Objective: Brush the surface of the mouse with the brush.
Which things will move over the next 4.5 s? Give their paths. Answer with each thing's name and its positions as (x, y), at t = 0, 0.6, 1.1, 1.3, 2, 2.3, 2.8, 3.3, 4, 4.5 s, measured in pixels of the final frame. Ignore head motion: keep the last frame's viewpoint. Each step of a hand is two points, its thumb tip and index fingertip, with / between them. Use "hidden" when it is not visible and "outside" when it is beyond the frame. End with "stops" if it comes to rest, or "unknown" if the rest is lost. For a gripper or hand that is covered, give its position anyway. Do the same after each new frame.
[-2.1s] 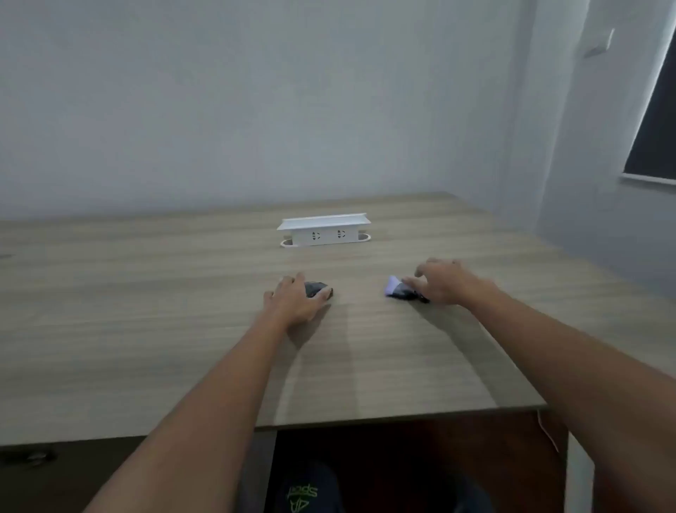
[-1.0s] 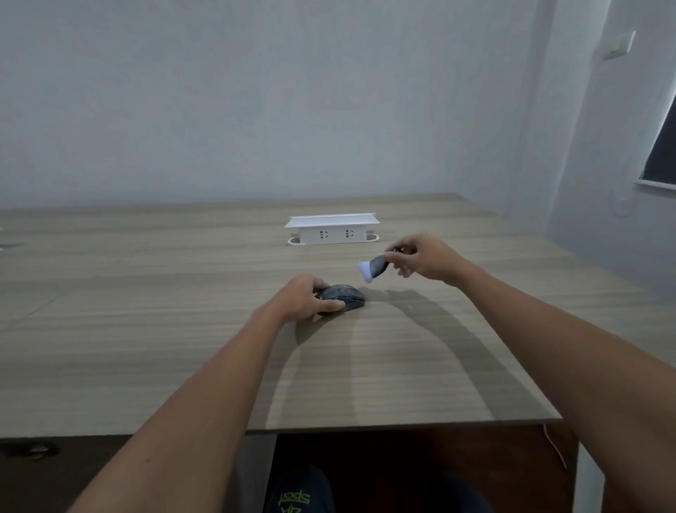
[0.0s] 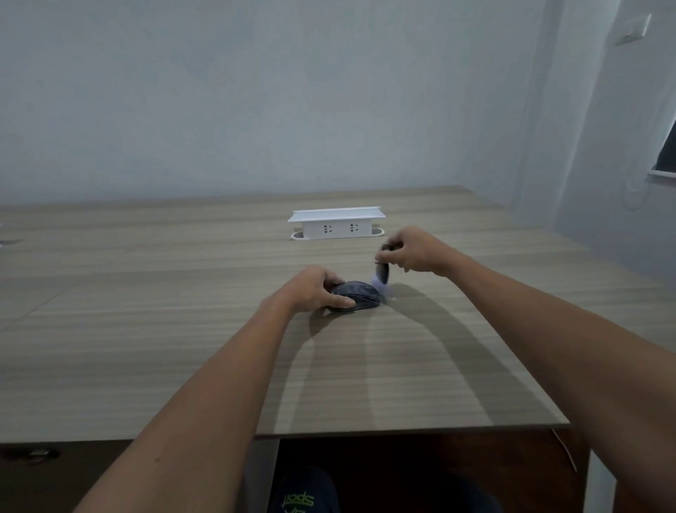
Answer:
small black brush with pale bristles: (382, 272) (382, 273) (379, 275) (376, 269) (384, 278) (389, 278) (375, 277) (363, 271) (371, 270) (350, 268)
right hand: (379, 257)/(383, 264) (377, 256)/(382, 264) (378, 262)/(381, 266) (378, 256)/(381, 262) (383, 266)/(385, 271) (386, 267)/(387, 272) (376, 265)/(381, 270) (365, 262)/(369, 267) (368, 258)/(370, 264) (348, 254)/(352, 260)

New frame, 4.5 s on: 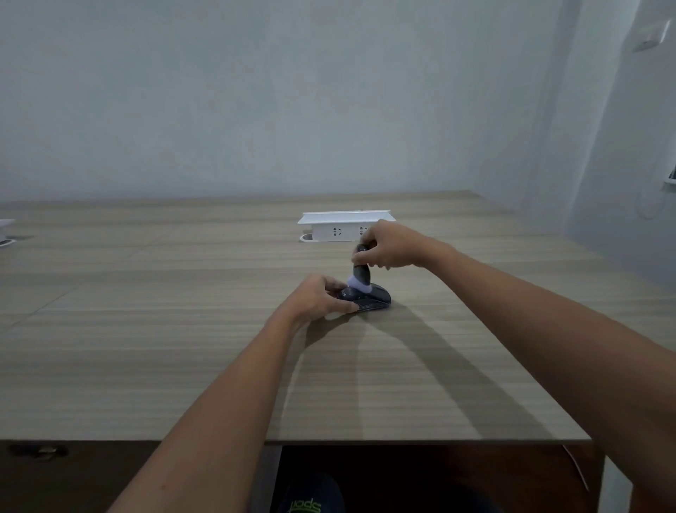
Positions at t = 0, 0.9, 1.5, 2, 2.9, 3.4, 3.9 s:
small black brush with pale bristles: (361, 272) (373, 277) (402, 283) (374, 281) (396, 283) (388, 294) (385, 288)
left hand: (356, 310)/(351, 295) (359, 310)/(349, 295) (361, 310)/(352, 298) (362, 310)/(349, 301) (361, 293)/(356, 293) stops
right hand: (360, 258)/(364, 264) (373, 263)/(376, 269) (396, 270)/(398, 276) (376, 268)/(378, 274) (399, 277)/(398, 283) (394, 285)/(392, 289) (388, 274)/(390, 282)

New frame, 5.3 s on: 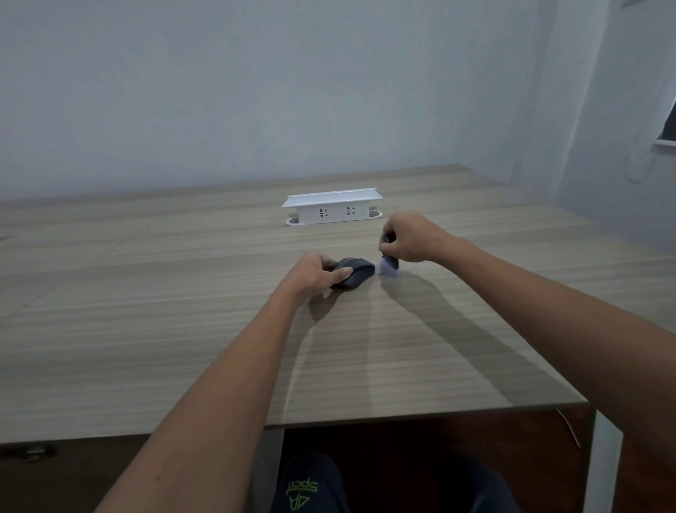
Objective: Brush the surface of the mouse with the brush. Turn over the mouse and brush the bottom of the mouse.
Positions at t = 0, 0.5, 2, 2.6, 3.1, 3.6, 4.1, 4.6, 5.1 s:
small black brush with pale bristles: (390, 259) (367, 272) (387, 256) (378, 256) (392, 243) (368, 245) (375, 253) (364, 250) (395, 260)
left hand: (350, 270)/(346, 273) (350, 269)/(345, 272) (348, 269)/(344, 273) (343, 255)/(335, 276) (344, 286)/(369, 258) (350, 287)/(353, 268) (344, 288)/(346, 271) (347, 288)/(344, 273) (350, 290)/(342, 277)
right hand: (385, 246)/(387, 255) (367, 259)/(368, 265) (387, 244)/(387, 249) (378, 240)/(377, 245) (396, 227)/(397, 234) (369, 230)/(373, 237) (370, 240)/(376, 247) (362, 237)/(367, 244) (385, 249)/(385, 256)

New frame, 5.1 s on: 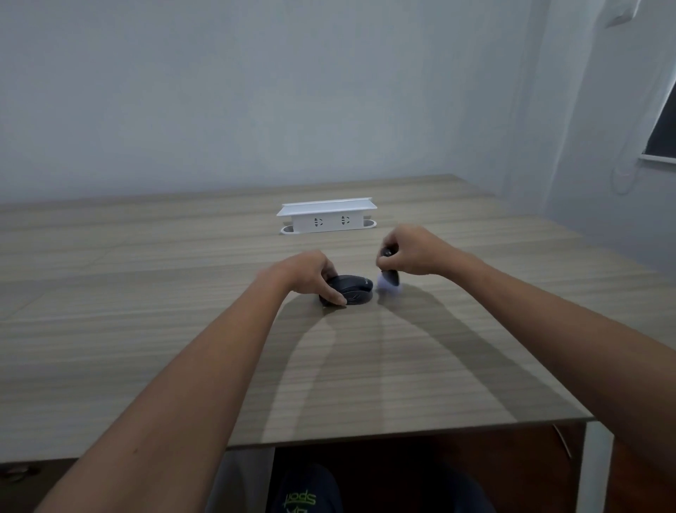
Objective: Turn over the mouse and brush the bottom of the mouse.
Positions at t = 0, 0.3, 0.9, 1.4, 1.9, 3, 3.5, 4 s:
small black brush with pale bristles: (390, 273) (389, 275) (372, 281) (368, 282) (376, 280) (364, 286) (371, 281) (368, 271)
left hand: (345, 302)/(337, 288) (349, 299)/(334, 291) (339, 279)/(342, 273) (340, 278)/(342, 272) (341, 278)/(342, 272) (340, 277)/(342, 273) (341, 276)/(340, 272) (330, 270)/(330, 286)
right hand: (381, 262)/(381, 268) (382, 266)/(382, 274) (375, 270)/(372, 276) (369, 270)/(369, 277) (372, 265)/(368, 269) (363, 271)/(364, 276) (372, 265)/(371, 270) (371, 256)/(370, 263)

